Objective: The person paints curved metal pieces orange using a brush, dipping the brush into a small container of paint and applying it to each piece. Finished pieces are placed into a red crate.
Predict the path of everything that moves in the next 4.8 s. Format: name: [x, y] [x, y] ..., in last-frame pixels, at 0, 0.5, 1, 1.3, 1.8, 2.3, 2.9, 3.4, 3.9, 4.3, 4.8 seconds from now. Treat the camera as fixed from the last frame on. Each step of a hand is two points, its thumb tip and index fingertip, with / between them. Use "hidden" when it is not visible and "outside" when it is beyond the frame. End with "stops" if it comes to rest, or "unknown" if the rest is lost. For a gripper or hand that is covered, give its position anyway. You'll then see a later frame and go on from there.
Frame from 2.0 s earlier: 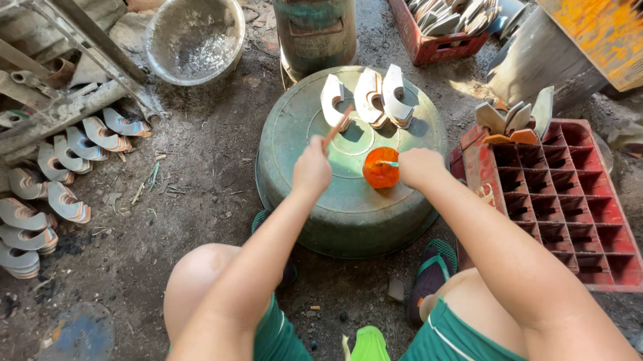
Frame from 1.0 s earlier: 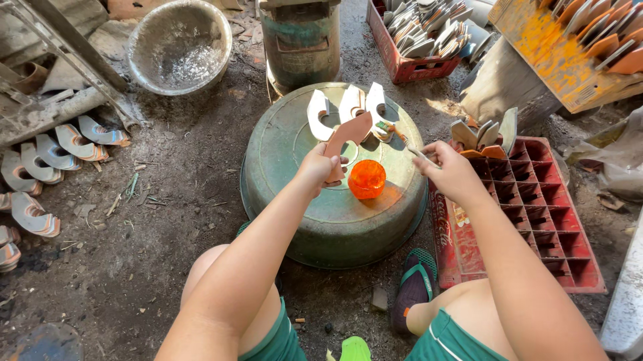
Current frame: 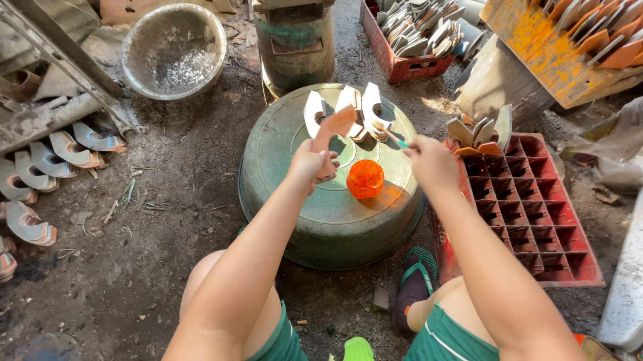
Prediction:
curved orange-brown flat piece: [330, 128] [339, 127] [337, 130] [339, 130] [340, 128] [343, 126] [351, 131] [343, 125] [332, 113] stops
green-handled toothbrush: [396, 139] [363, 180] [412, 167] [418, 159] [413, 160] [417, 144] [412, 147] [410, 162] [451, 121] [396, 173] [465, 110]
left hand: [325, 151]/[324, 140] [333, 149]/[335, 142] [336, 151]/[337, 142] [333, 156]/[337, 141] [333, 155]/[335, 138] [334, 154]/[341, 138] [341, 157]/[345, 141] [335, 153]/[341, 138] [327, 143]/[331, 127] stops
right hand: [403, 153]/[404, 155] [379, 176]/[380, 174] [430, 165]/[433, 173] [435, 168]/[441, 173] [423, 169]/[435, 162] [433, 161]/[434, 160] [421, 163]/[425, 156] [420, 171]/[428, 163] [456, 139]/[472, 133] [405, 179]/[414, 172] [474, 132]/[485, 125]

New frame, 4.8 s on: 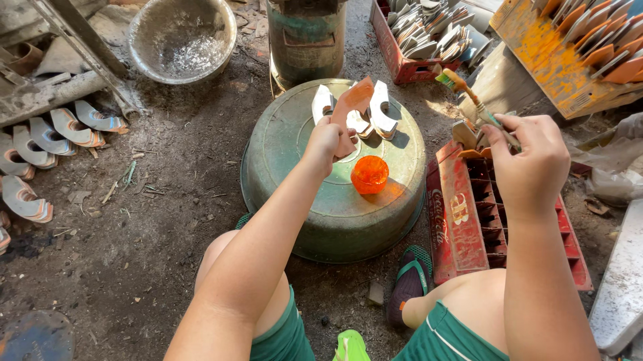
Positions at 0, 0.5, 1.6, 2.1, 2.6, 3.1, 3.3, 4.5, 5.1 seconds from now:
curved orange-brown flat piece: [346, 104] [362, 116] [367, 113] [364, 110] [373, 113] [371, 114] [371, 114] [366, 113] [366, 119]
green-handled toothbrush: [480, 107] [430, 121] [403, 136] [399, 138] [402, 132] [392, 140] [416, 124] [405, 124] [395, 137]
left hand: [340, 133]/[344, 118] [352, 145]/[358, 129] [351, 127]/[360, 130] [350, 127]/[358, 129] [359, 127]/[367, 131] [367, 141]/[367, 130] [366, 142]/[366, 129] [363, 133]/[364, 133] [355, 144]/[361, 135]
right hand: [488, 130]/[500, 123] [446, 139]/[440, 142] [411, 153]/[416, 143] [403, 150]/[409, 142] [408, 143]/[413, 132] [398, 154]/[401, 143] [414, 141]/[419, 132] [410, 146]/[416, 133] [407, 145]/[405, 137]

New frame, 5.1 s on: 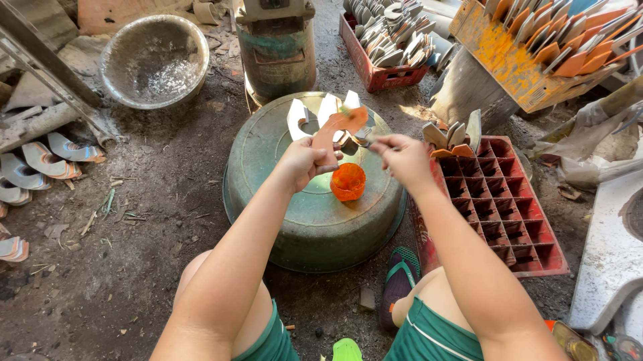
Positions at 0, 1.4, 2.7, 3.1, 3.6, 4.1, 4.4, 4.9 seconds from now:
curved orange-brown flat piece: [334, 125] [329, 146] [345, 145] [351, 145] [355, 149] [354, 145] [348, 151] [350, 161]
green-handled toothbrush: [362, 140] [389, 170] [365, 171] [371, 162] [376, 150] [394, 140] [380, 151] [401, 150]
left hand: [325, 151]/[331, 141] [312, 172]/[315, 161] [327, 170]/[326, 161] [323, 173]/[330, 160] [322, 175]/[332, 162] [323, 179]/[332, 160] [315, 179]/[326, 164] [318, 184]/[332, 165]
right hand: [374, 147]/[371, 139] [400, 176]/[403, 170] [378, 178]/[378, 170] [386, 172]/[385, 162] [384, 167]/[384, 155] [407, 154]/[404, 143] [396, 165]/[395, 153] [411, 159]/[407, 148]

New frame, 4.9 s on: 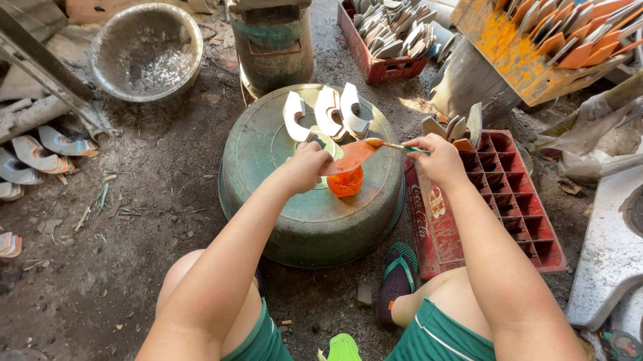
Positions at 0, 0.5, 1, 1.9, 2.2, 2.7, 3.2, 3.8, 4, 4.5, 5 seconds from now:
curved orange-brown flat piece: [348, 157] [346, 152] [347, 137] [342, 130] [330, 132] [333, 131] [340, 130] [338, 129] [348, 130] [353, 130] [337, 124]
green-handled toothbrush: [399, 146] [388, 141] [368, 146] [361, 147] [369, 142] [380, 143] [359, 157] [357, 153] [362, 150] [384, 132] [389, 118]
left hand: [315, 181]/[329, 161] [322, 183]/[328, 150] [321, 168]/[325, 143] [324, 161]/[321, 133] [325, 164]/[306, 130] [322, 165]/[309, 122] [332, 154]/[306, 118] [329, 158]/[300, 118] [326, 156]/[309, 114] [334, 150]/[312, 109] [347, 159]/[293, 110]
right hand: [408, 155]/[405, 144] [395, 155]/[394, 144] [381, 160]/[378, 148] [373, 164]/[371, 153] [381, 157]/[378, 148] [395, 155]/[386, 152] [372, 168]/[368, 157] [372, 166]/[370, 157] [379, 160]/[373, 152] [394, 148]/[392, 137] [379, 136]/[382, 133]

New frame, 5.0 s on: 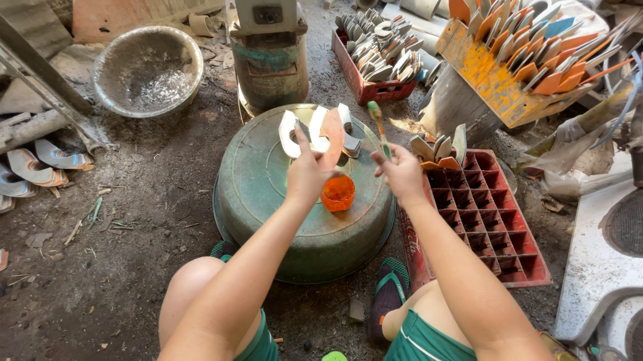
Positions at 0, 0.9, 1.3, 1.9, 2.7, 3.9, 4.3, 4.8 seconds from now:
curved orange-brown flat piece: [333, 140] [362, 159] [352, 166] [308, 161] [316, 161] [328, 155] [335, 155] [336, 161]
green-handled toothbrush: [382, 135] [379, 126] [364, 131] [352, 181] [370, 188] [340, 183] [341, 183] [370, 178]
left hand: [342, 174]/[290, 128] [328, 181]/[339, 140] [324, 186]/[329, 154] [304, 194]/[284, 170] [319, 195]/[291, 175] [329, 193]/[309, 175] [331, 190]/[317, 172] [317, 183]/[312, 173]
right hand: [373, 153]/[375, 150] [375, 151]/[374, 150] [363, 156]/[361, 154] [365, 182]/[362, 182] [390, 190]/[384, 192] [350, 199]/[352, 189] [353, 198]/[356, 190] [375, 193]/[379, 187]

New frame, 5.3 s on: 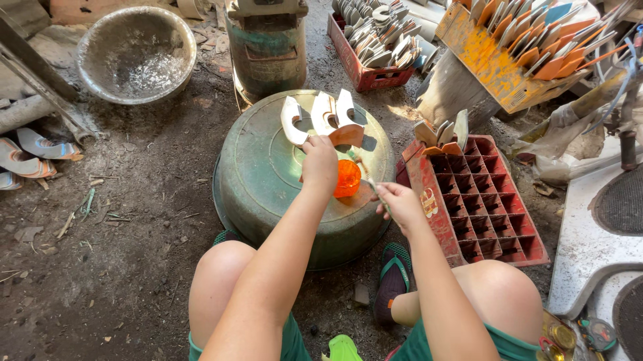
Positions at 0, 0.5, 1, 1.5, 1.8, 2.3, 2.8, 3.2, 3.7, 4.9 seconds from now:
curved orange-brown flat piece: [343, 135] [331, 145] [330, 128] [343, 136] [344, 137] [336, 130] [340, 132] [343, 134] [345, 134] [336, 142]
green-handled toothbrush: [372, 183] [395, 122] [374, 152] [368, 152] [372, 148] [360, 161] [373, 154] [366, 159] [349, 174] [379, 148]
left hand: [322, 157]/[316, 145] [319, 170]/[312, 160] [318, 158]/[308, 148] [323, 163]/[317, 150] [323, 161]/[317, 148] [330, 168]/[312, 152] [333, 171]/[317, 152] [335, 170]/[320, 153] [336, 170]/[323, 149] [323, 176]/[313, 153]
right hand: [379, 188]/[373, 186] [404, 145]/[403, 135] [383, 170]/[384, 160] [371, 170]/[373, 163] [373, 165]/[375, 159] [375, 172]/[376, 166] [385, 170]/[386, 161] [379, 174]/[379, 165] [359, 182]/[358, 174] [401, 145]/[393, 142]

